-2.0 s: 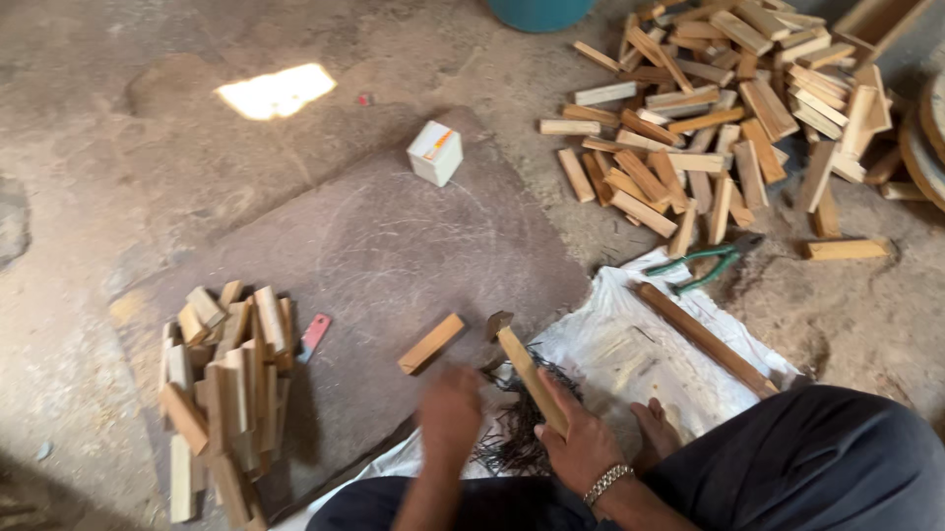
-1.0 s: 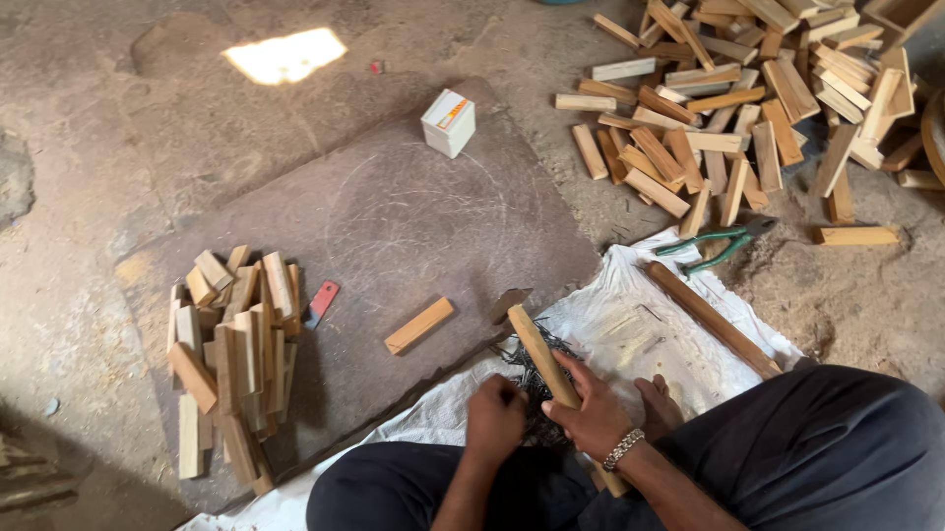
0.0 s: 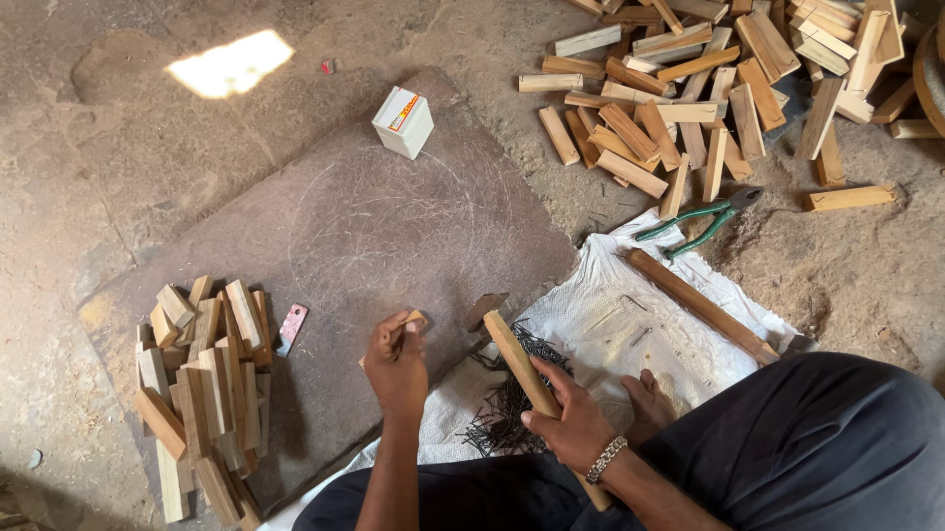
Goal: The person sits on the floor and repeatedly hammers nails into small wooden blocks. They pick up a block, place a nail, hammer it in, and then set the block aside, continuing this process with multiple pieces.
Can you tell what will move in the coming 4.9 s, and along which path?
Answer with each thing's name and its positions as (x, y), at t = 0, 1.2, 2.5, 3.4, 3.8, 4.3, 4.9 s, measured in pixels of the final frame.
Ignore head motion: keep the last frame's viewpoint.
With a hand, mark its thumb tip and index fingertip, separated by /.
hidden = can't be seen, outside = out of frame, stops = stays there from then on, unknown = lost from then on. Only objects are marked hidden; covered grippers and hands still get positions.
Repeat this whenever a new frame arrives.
wooden-handled hammer: (521, 366) (526, 369) (462, 336) (513, 375) (522, 378) (517, 369) (515, 371)
orange-brown wooden block: (394, 339) (394, 343) (400, 342) (401, 316) (611, 192) stops
brown grained wooden block: (192, 412) (192, 412) (192, 412) (192, 412) (192, 412) (202, 396) (400, 301)
left hand: (412, 326)/(408, 314) (422, 320)/(420, 308) (422, 326)/(374, 296) (402, 334)/(388, 320) (548, 256)/(517, 220) (215, 412)/(199, 426) (393, 322)/(391, 313)
right hand: (525, 417)/(536, 357) (532, 418)/(538, 353) (489, 384)/(479, 346) (509, 420)/(521, 368) (512, 415)/(526, 363) (512, 409)/(527, 360) (513, 418)/(525, 364)

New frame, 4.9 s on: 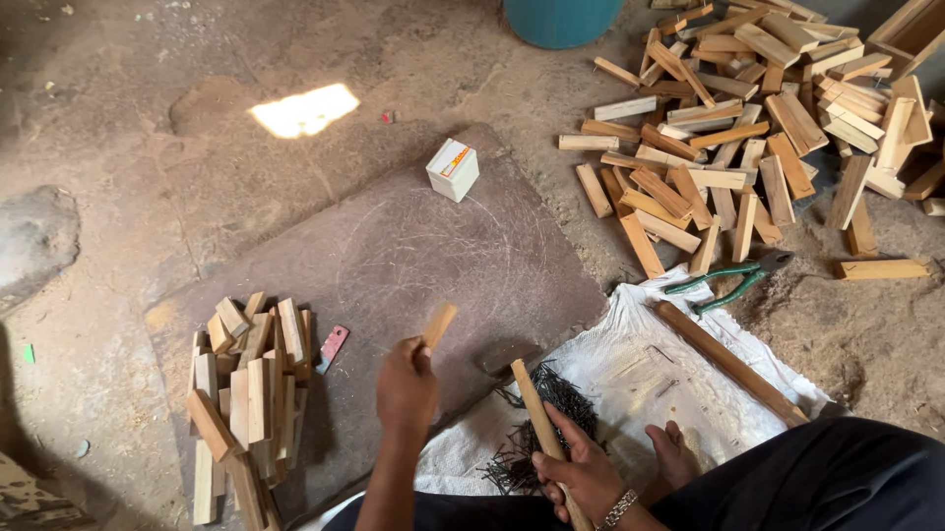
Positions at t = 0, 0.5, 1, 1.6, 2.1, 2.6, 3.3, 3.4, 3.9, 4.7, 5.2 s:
wooden-handled hammer: (537, 413) (546, 411) (558, 409) (530, 372) (565, 394) (560, 395) (558, 401) (557, 401) (555, 399) (560, 404) (530, 372)
brown grained wooden block: (434, 332) (446, 352) (462, 370) (437, 360) stops
small metal nail: hidden hidden hidden hidden hidden hidden (495, 402) (490, 393) hidden hidden (464, 340)
left hand: (423, 352)/(422, 344) (440, 371)/(426, 353) (466, 384)/(455, 374) (544, 458)/(536, 444) (540, 453)/(537, 443) (527, 453)/(527, 447) (496, 403)/(495, 405) (489, 400)/(486, 399) (463, 380)/(468, 370) (463, 341)/(463, 333) (471, 347)/(455, 321)
right hand: (533, 460)/(548, 407) (543, 460)/(558, 410) (555, 458)/(572, 405) (544, 423)/(537, 362) (567, 454)/(576, 388) (558, 453)/(569, 388) (553, 457)/(567, 390) (552, 455)/(567, 391) (552, 453)/(566, 391) (556, 461)/(572, 396) (541, 434)/(545, 375)

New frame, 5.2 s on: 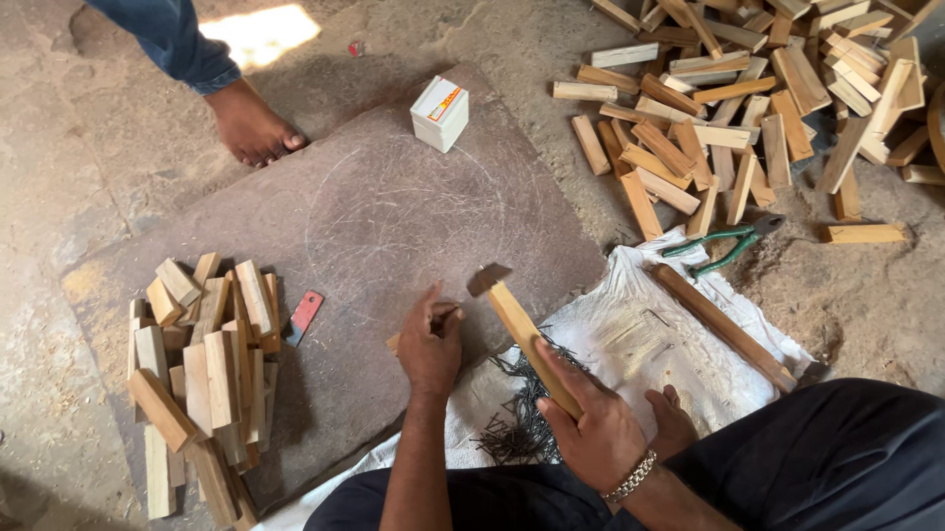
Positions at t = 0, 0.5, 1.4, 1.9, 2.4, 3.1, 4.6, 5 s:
wooden-handled hammer: (529, 339) (510, 322) (526, 347) (543, 364) (546, 364) (522, 355) (528, 347) (544, 365)
brown grained wooden block: (424, 329) (426, 329) (429, 325) (412, 342) (442, 313) (425, 336) stops
left hand: (457, 312)/(439, 285) (459, 313)/(426, 279) (447, 319)/(417, 280) (399, 332)/(383, 338) (440, 335)/(429, 317) (527, 408)/(520, 406) (466, 334)/(469, 336) (443, 319)/(441, 316)
right hand: (540, 403)/(546, 342) (529, 389)/(529, 335) (549, 417)/(546, 357) (545, 422)/(551, 348) (546, 420)/(553, 350) (535, 412)/(531, 340) (529, 386)/(534, 333) (544, 418)/(552, 348)

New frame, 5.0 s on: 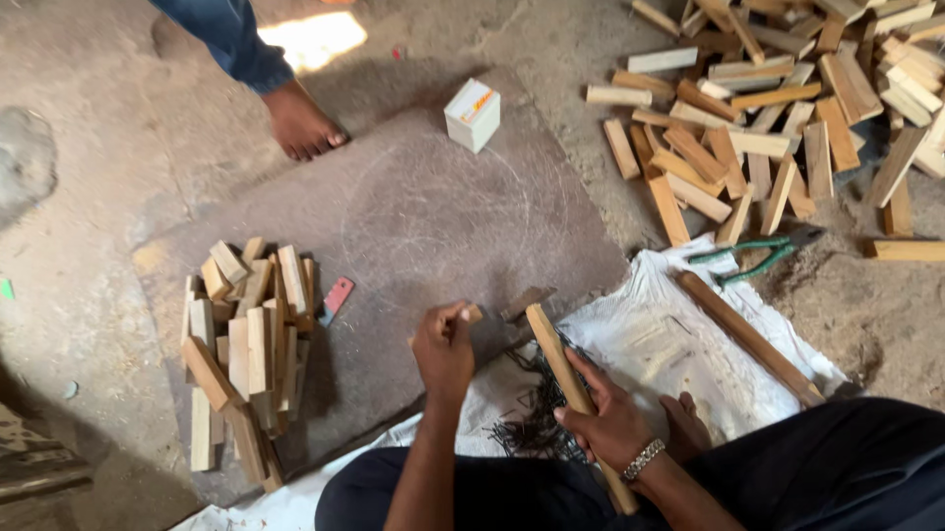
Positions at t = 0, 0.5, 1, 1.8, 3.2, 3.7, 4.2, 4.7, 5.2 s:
wooden-handled hammer: (561, 364) (563, 369) (566, 367) (540, 330) (539, 353) (556, 378) (557, 374) stops
brown grained wooden block: (449, 327) (444, 331) (446, 329) (446, 327) (452, 327) (442, 291) (746, 204) stops
dark striped wooden block: hidden hidden hidden hidden hidden hidden hidden (289, 333) (453, 308)
left hand: (465, 313)/(463, 310) (469, 309)/(469, 302) (470, 310)/(473, 300) (482, 311)/(456, 279) (472, 320)/(442, 280) (451, 312)/(442, 304) (408, 299)/(387, 276) (313, 332)/(311, 330) (435, 319)/(423, 307)
right hand: (557, 415)/(571, 348) (558, 421)/(573, 355) (562, 420)/(576, 353) (554, 397)/(557, 338) (543, 403)/(548, 347) (548, 418)/(562, 366) (545, 409)/(561, 360) stops

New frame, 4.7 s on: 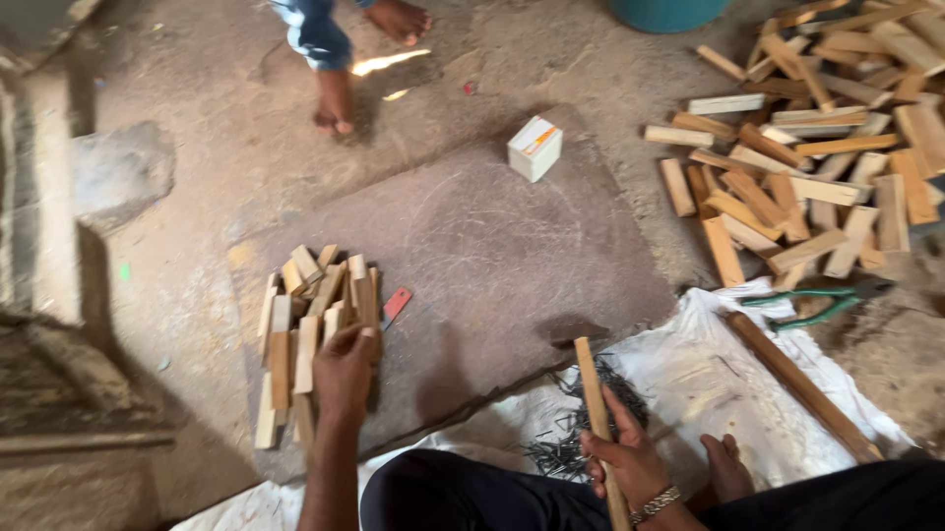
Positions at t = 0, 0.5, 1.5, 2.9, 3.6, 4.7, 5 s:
wooden-handled hammer: (595, 401) (601, 401) (607, 391) (583, 370) (549, 345) (606, 398) (608, 390)
dark striped wooden block: (349, 333) (499, 326) (481, 332) (479, 335) (479, 336) (475, 324) (500, 330)
left hand: (369, 335)/(367, 333) (481, 335)/(471, 323) (544, 383)/(552, 388) (511, 324)/(504, 307) (509, 328)/(481, 294) (466, 349)/(455, 327) (499, 358)/(497, 328)
right hand: (582, 432)/(604, 387) (587, 446)/(608, 388) (601, 443)/(619, 381) (590, 436)/(600, 369) (562, 404)/(563, 351) (595, 451)/(619, 393) (595, 440)/(615, 384)

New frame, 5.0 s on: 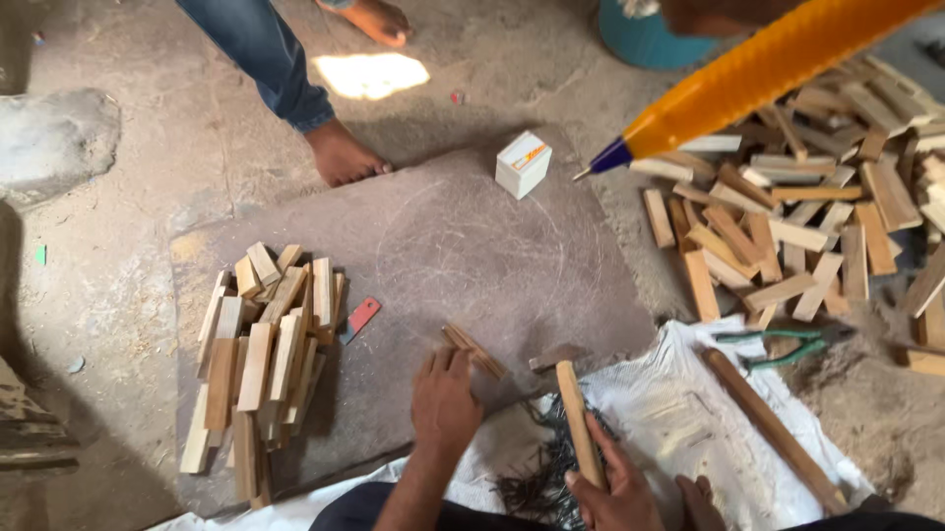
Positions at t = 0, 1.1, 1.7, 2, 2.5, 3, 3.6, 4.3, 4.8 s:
wooden-handled hammer: (579, 420) (570, 406) (580, 411) (580, 411) (579, 409) (578, 409) (575, 427) (576, 442) (566, 410)
left hand: (468, 380)/(469, 348) (549, 461)/(545, 457) (554, 451)/(546, 446) (551, 445)/(543, 439) (549, 443)/(554, 430) (548, 447)/(552, 439) (497, 371)/(494, 369) (487, 340)/(491, 334) (495, 342)/(498, 327)
right hand: (564, 474)/(586, 414) (566, 454)/(581, 395) (575, 443)/(580, 399) (574, 445)/(581, 398) (574, 445)/(582, 398) (571, 445)/(583, 401) (566, 452)/(576, 412) (574, 463)/(572, 429) (561, 457)/(580, 394)

